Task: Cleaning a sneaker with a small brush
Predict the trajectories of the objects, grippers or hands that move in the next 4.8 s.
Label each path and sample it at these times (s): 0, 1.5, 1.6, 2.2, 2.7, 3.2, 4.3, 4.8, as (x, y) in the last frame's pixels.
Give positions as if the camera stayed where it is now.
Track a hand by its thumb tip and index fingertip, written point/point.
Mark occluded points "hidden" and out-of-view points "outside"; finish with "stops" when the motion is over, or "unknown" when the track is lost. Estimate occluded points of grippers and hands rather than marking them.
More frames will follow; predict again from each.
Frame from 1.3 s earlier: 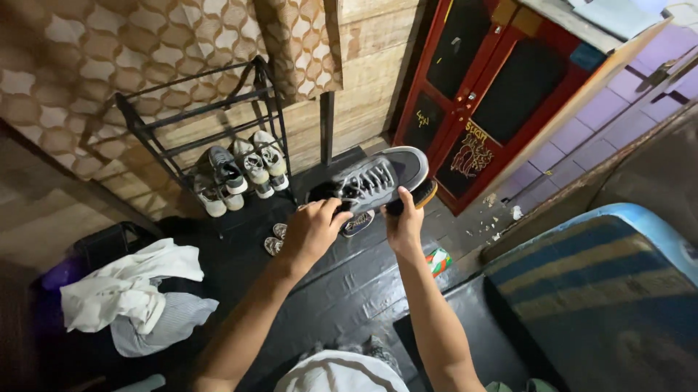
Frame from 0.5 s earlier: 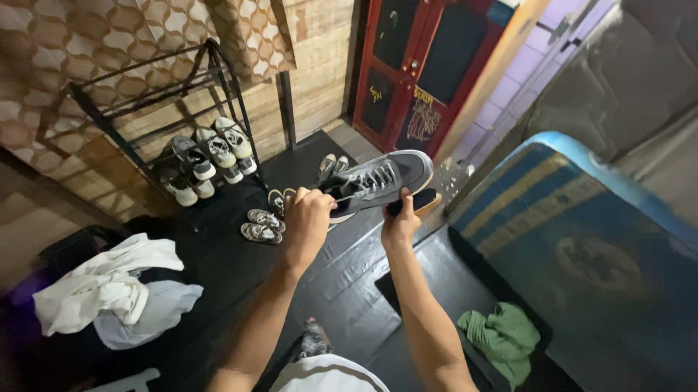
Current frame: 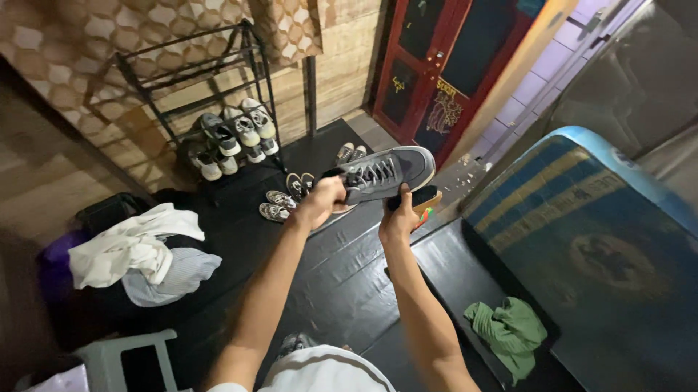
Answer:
gray sneaker with white sole: (377, 176) (291, 178) (283, 181) (268, 172) (323, 177) (352, 161) (349, 134) (329, 132)
small wooden shoe brush: (421, 198) (350, 179) (338, 167) (291, 168) (378, 174) (394, 148) (398, 117) (363, 107)
left hand: (348, 195)/(344, 200) (279, 184)/(286, 181) (265, 177)/(275, 175) (287, 189)/(282, 210) (342, 194)/(335, 188) (373, 173)/(372, 158) (367, 140)/(364, 131) (345, 145)/(337, 155)
right hand: (405, 187)/(411, 188) (348, 173)/(351, 169) (338, 170)/(350, 151) (297, 178)/(306, 154) (378, 189)/(382, 161) (403, 157)/(412, 133) (405, 132)/(403, 105) (374, 126)/(370, 98)

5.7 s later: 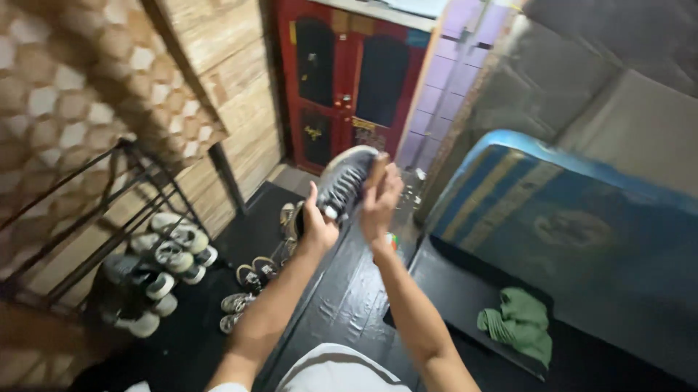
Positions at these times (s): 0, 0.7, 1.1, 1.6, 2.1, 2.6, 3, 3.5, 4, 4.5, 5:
gray sneaker with white sole: (344, 187) (332, 186) (309, 202) (308, 205) (331, 199) (348, 189) (339, 166) (311, 185) (290, 191) (299, 172) (415, 168)
small wooden shoe brush: (375, 175) (349, 218) (345, 190) (350, 157) (378, 159) (369, 168) (392, 132) (337, 148) (327, 146) (335, 134) (462, 152)
left hand: (313, 184)/(331, 187) (307, 195)/(319, 189) (284, 215)/(304, 204) (281, 222)/(296, 211) (316, 201)/(328, 197) (335, 189)/(347, 185) (340, 163)/(342, 159) (284, 185)/(299, 176) (249, 199)/(268, 184) (273, 175)/(296, 167) (393, 162)/(405, 164)
right hand: (373, 184)/(391, 166) (346, 222)/(358, 202) (344, 194)/(357, 176) (342, 167)/(355, 149) (369, 171)/(383, 151) (381, 179)/(389, 155) (382, 149)/(396, 123) (348, 161)/(346, 136) (329, 164)/(331, 138) (333, 145)/(340, 122) (456, 155)/(474, 143)

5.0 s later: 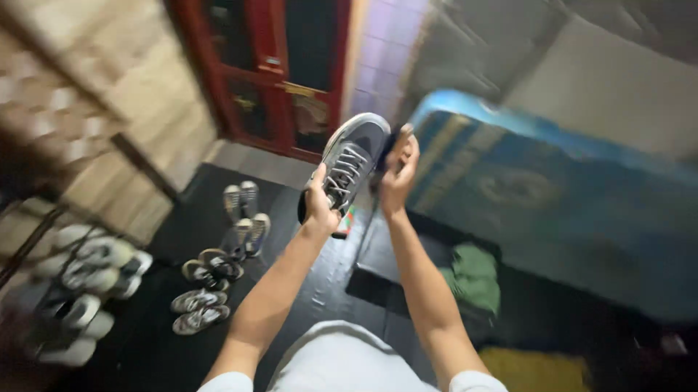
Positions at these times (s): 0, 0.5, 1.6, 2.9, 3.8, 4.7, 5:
gray sneaker with white sole: (348, 169) (449, 189) (367, 191) (148, 109) outside (38, 182) (145, 210)
small wooden shoe brush: (397, 148) (504, 193) (433, 190) (177, 111) (113, 90) (178, 155) (167, 183)
left hand: (321, 165)/(336, 165) (422, 181)/(433, 183) (384, 209)/(389, 195) (173, 159)/(166, 132) (3, 157)/outside outside/(14, 186) (103, 220)/(123, 209)
right hand: (391, 152)/(410, 135) (491, 193)/(514, 184) (436, 206)/(445, 179) (175, 130)/(179, 93) (131, 113)/(115, 73) (181, 170)/(186, 136) (182, 202)/(167, 171)

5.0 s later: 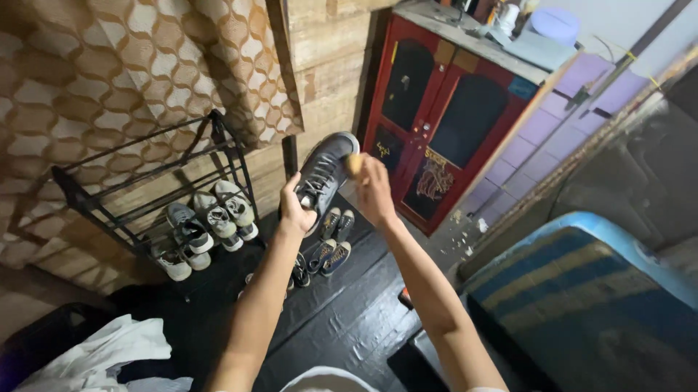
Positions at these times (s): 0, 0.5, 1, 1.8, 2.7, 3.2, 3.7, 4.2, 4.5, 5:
gray sneaker with white sole: (323, 176) (398, 193) (465, 185) (459, 151) (441, 128) (431, 125) (440, 112) (448, 110) stops
small wooden shoe brush: (353, 164) (470, 222) (503, 186) (488, 130) (493, 130) (472, 106) (461, 105) (458, 110) (489, 102) (487, 92)
left hand: (298, 170)/(311, 169) (379, 178)/(393, 180) (447, 170)/(465, 177) (445, 134)/(466, 146) (451, 134)/(452, 131) (445, 136)/(447, 132) (438, 103)/(443, 108) (431, 103)/(442, 105) (435, 105)/(446, 109) (432, 103)/(444, 102)
right hand: (353, 182)/(360, 156) (465, 233)/(482, 218) (495, 198)/(511, 184) (483, 141)/(489, 129) (490, 138)/(502, 129) (478, 121)/(486, 101) (464, 114)/(478, 100) (451, 116)/(468, 105) (480, 105)/(493, 101) (479, 95)/(495, 91)

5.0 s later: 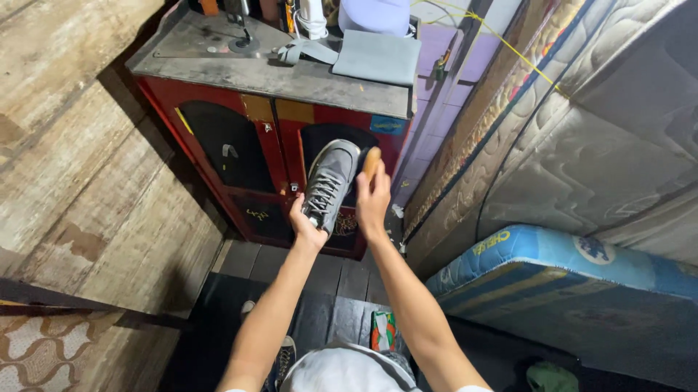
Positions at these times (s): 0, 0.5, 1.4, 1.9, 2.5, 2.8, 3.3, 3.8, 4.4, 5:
gray sneaker with white sole: (328, 185) (320, 188) (323, 194) (333, 197) (335, 193) (328, 188) (330, 181) (333, 193) (327, 203) (307, 250)
small wooden shoe brush: (369, 166) (370, 153) (365, 165) (375, 156) (378, 165) (347, 193) (355, 200) (374, 178) (376, 170) (330, 283)
left hand: (301, 192)/(316, 183) (289, 190)/(306, 185) (297, 196)/(316, 190) (305, 196)/(324, 192) (310, 193)/(330, 189) (299, 187)/(318, 184) (301, 189)/(320, 182) (306, 198)/(325, 195) (299, 207)/(317, 202) (276, 263)/(296, 251)
right hand: (361, 175)/(377, 158) (362, 161)/(378, 144) (356, 176)/(376, 154) (370, 168)/(386, 147) (370, 176)/(390, 158) (349, 204)/(358, 179) (348, 214)/(362, 188) (369, 191)/(387, 167) (368, 182)/(388, 161) (325, 301)/(331, 270)

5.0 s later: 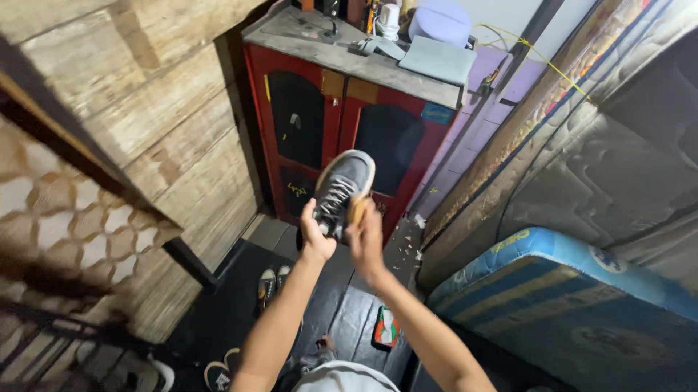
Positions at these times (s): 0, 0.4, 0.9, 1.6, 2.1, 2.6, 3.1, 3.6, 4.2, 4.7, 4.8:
gray sneaker with white sole: (339, 194) (311, 264) (217, 332) outside outside outside outside outside outside outside outside
small wooden shoe brush: (357, 212) (345, 258) (254, 342) outside outside outside outside outside outside outside outside
left hand: (313, 197)/(330, 193) (285, 268)/(305, 261) (182, 352)/(203, 335) outside outside outside outside outside outside outside outside
right hand: (349, 227)/(360, 202) (337, 274)/(356, 248) (252, 367)/(257, 331) outside outside outside outside outside outside outside outside

